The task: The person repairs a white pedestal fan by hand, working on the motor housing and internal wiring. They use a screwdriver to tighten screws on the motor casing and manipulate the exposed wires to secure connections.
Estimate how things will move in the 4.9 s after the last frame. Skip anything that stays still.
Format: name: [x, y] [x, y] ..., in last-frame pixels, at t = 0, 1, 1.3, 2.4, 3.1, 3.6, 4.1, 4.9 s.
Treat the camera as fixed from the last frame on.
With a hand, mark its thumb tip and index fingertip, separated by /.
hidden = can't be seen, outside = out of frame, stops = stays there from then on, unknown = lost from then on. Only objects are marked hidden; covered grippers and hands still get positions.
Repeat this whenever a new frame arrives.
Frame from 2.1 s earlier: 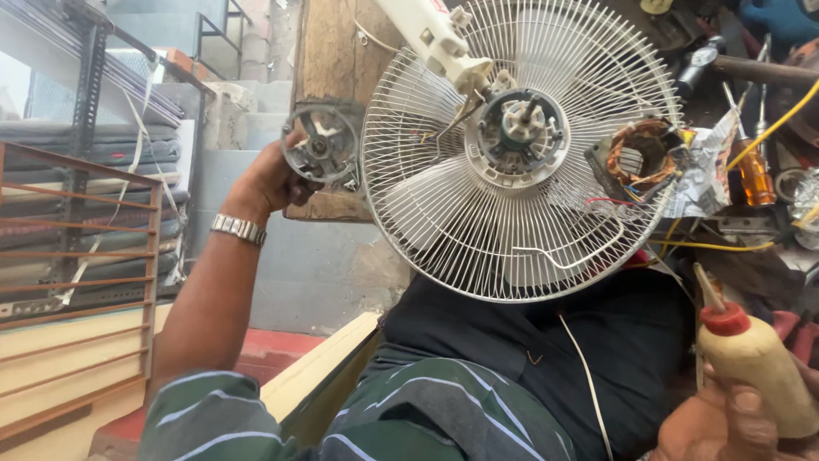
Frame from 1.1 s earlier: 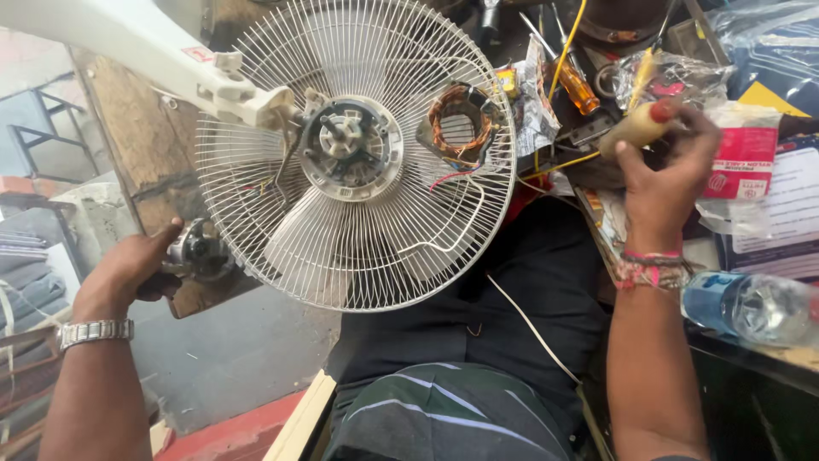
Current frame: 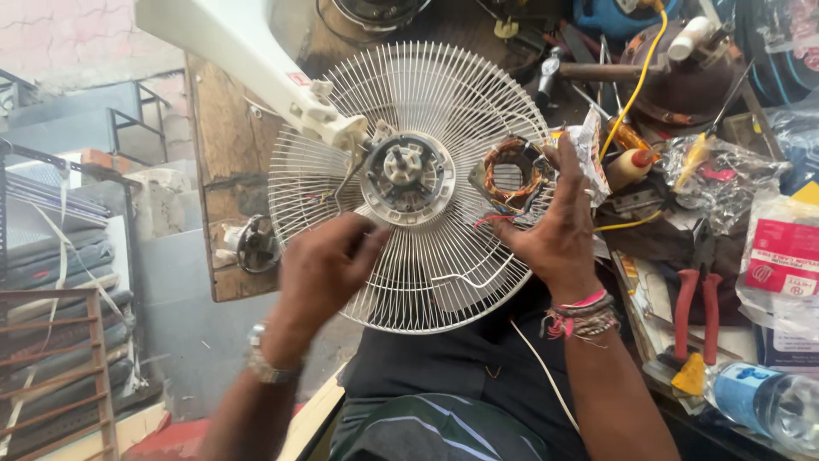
copper-wound motor stator: [513, 174] [404, 144] [409, 144] [408, 175] stops
left hand: [389, 232]/[370, 233] [417, 203]/[325, 102] [422, 192]/[328, 124] [428, 217]/[344, 149] [434, 205]/[353, 137] [437, 209]/[359, 137] [412, 249]/[338, 202] [413, 258]/[398, 263]
right hand: [486, 222]/[569, 134] [441, 198]/[424, 34] [437, 172]/[451, 76] [436, 196]/[446, 105] [470, 197]/[491, 140] [471, 213]/[487, 161] [499, 385]/[501, 359] [494, 215]/[501, 183]

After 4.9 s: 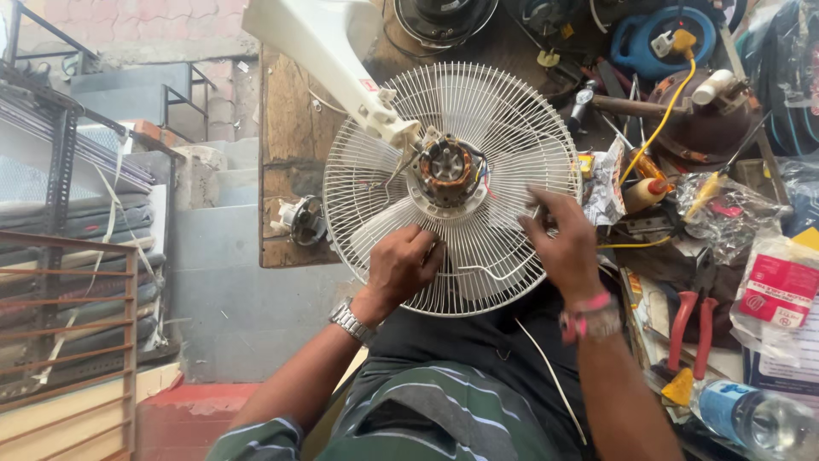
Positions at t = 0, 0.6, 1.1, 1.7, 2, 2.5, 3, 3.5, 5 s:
metal motor end cover with white gearbox: [302, 219] [302, 219] [302, 219] [302, 219] [304, 225] [304, 221] [330, 129] [459, 131] [461, 146]
left hand: [443, 246]/[429, 248] [446, 245]/[433, 248] [442, 246]/[433, 248] [313, 233]/[258, 194] [311, 230]/[269, 208] [280, 219]/[286, 226] [314, 140]/[316, 115] [424, 136]/[430, 97] [441, 149]/[457, 109]
right hand: [520, 218]/[530, 190] [489, 172]/[486, 157] [496, 139]/[494, 132] [491, 131]/[504, 117] [493, 133]/[505, 128] [495, 142]/[502, 133] [494, 140]/[493, 131] [485, 150]/[478, 143] [508, 163]/[499, 147]

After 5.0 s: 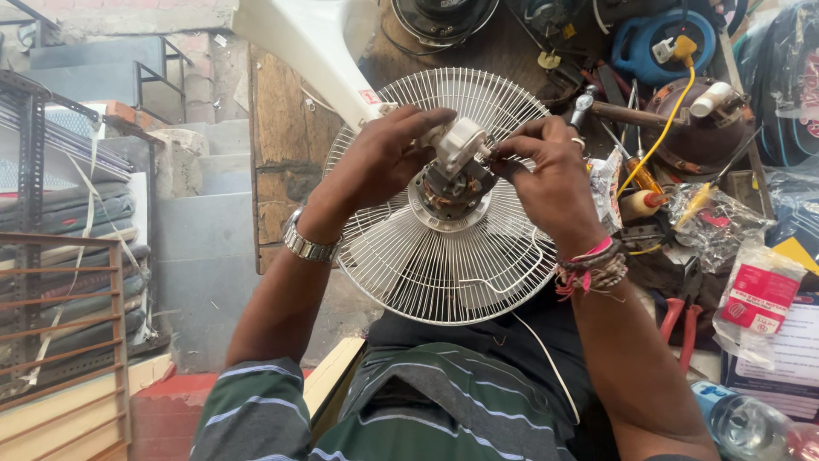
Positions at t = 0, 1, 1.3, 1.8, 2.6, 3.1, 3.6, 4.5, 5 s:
left hand: [437, 155]/[453, 115] [440, 154]/[452, 122] [433, 174]/[457, 133] [439, 186]/[452, 130] [474, 203]/[436, 132] [471, 205]/[427, 135] [467, 210]/[425, 135] [465, 210]/[419, 128] [472, 209]/[405, 124]
right hand: [504, 168]/[495, 152] [492, 168]/[490, 154] [490, 179]/[486, 165] [491, 174]/[483, 161] [491, 152]/[486, 150] [475, 187]/[479, 171] [477, 200]/[475, 175] [484, 177]/[509, 160] [492, 164]/[524, 150]

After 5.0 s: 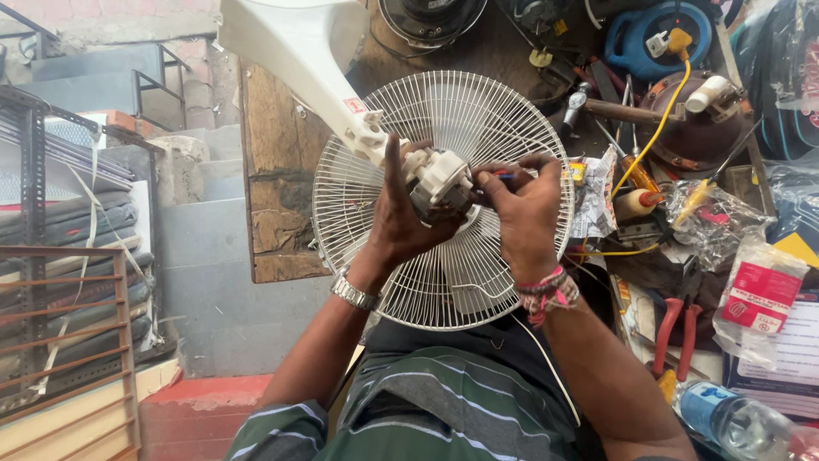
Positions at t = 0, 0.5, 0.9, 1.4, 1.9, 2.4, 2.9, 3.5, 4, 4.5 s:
metal motor end cover with white gearbox: [440, 182] [442, 180] [441, 178] [448, 186] [442, 184] [445, 190] [441, 188] [440, 205] stops
left hand: [466, 220]/[391, 141] [465, 221]/[391, 140] [465, 218]/[391, 141] [463, 234]/[401, 143] [454, 235]/[406, 156] [453, 232]/[416, 167] [447, 230]/[408, 170] [476, 384]/[465, 355] outside [282, 241]/[279, 234]
right hand: [485, 174]/[518, 158] [487, 187]/[518, 168] [472, 191]/[496, 181] [521, 180]/[547, 169] [473, 219]/[481, 184] [464, 228]/[475, 169] [465, 229]/[479, 179] [476, 374]/[470, 356] [470, 386]/[466, 369] [467, 383]/[460, 364]

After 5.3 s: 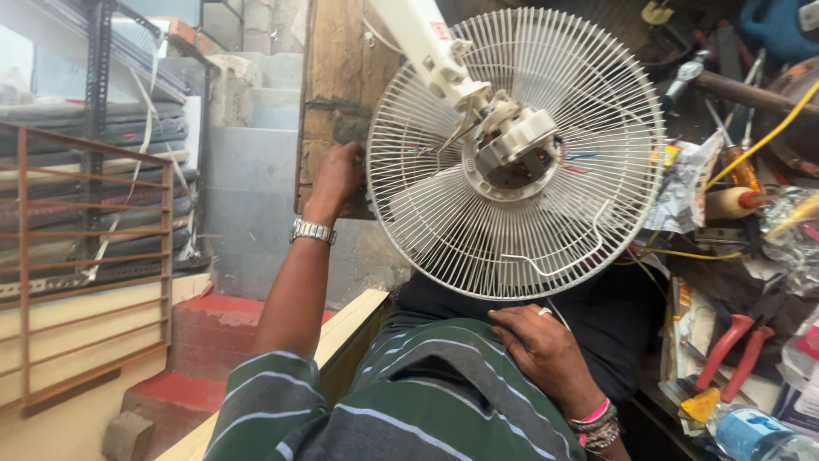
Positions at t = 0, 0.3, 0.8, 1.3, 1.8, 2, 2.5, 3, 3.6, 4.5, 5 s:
white pedestal fan: [512, 154] [512, 154] [512, 154] [512, 154] [512, 154] [512, 154] [512, 154] [510, 165] [528, 158] [564, 148] [575, 139]
left hand: [358, 161]/[359, 153] [357, 161]/[356, 160] [417, 132]/[418, 125] [464, 136]/[467, 122] [469, 151]/[477, 137] [464, 153]/[478, 133] [454, 176]/[481, 137] [387, 116]/[369, 106] [418, 103]/[406, 90] [449, 83]/[439, 71] [407, 87]/[418, 92]
right hand: [496, 335]/[494, 314] [495, 333]/[495, 315] [498, 335]/[495, 314] [502, 337]/[499, 315] [500, 335]/[499, 314] [499, 337]/[498, 316] [507, 336]/[507, 314] [587, 287]/[606, 272] [580, 285]/[595, 244] [612, 283]/[626, 247] [638, 274]/[615, 245]

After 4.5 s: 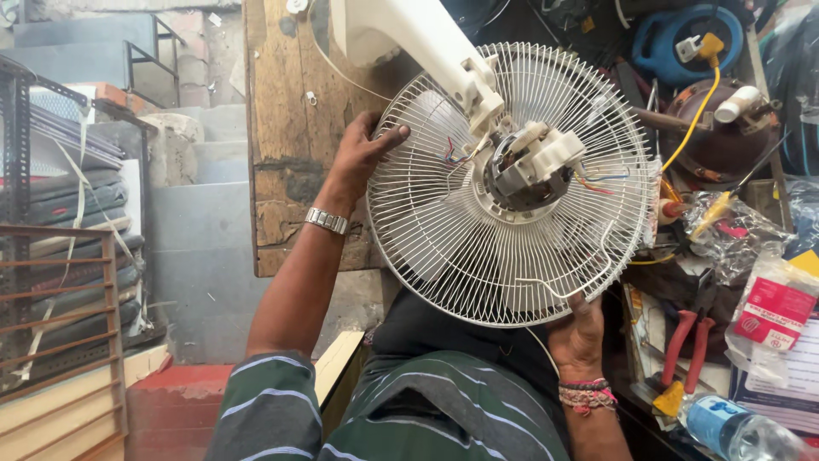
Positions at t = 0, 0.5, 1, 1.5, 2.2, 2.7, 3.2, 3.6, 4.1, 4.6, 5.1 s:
white pedestal fan: [514, 179] [522, 170] [518, 164] [522, 154] [470, 186] [467, 193] stops
long metal screw: hidden hidden [324, 238] [324, 238] [324, 238] [324, 238] [324, 238] [324, 238] [406, 261] [496, 287] [515, 296]
left hand: [404, 129]/[392, 117] [363, 133]/[372, 136] [419, 180]/[419, 164] [422, 199]/[422, 178] [312, 173]/[317, 178] [472, 320]/[471, 320] [465, 308]/[477, 310] [304, 225]/[301, 216] [316, 208]/[314, 198] [478, 283]/[482, 281] [496, 299]/[508, 293]
right hand: [574, 297]/[580, 261] [595, 287]/[570, 261] [591, 281]/[565, 257] [603, 277]/[574, 253] [507, 312]/[493, 306] [493, 340]/[494, 320] [480, 316]/[485, 305] [468, 333]/[472, 326] [490, 334]/[495, 330] [514, 307]/[518, 296] [532, 299]/[533, 286]

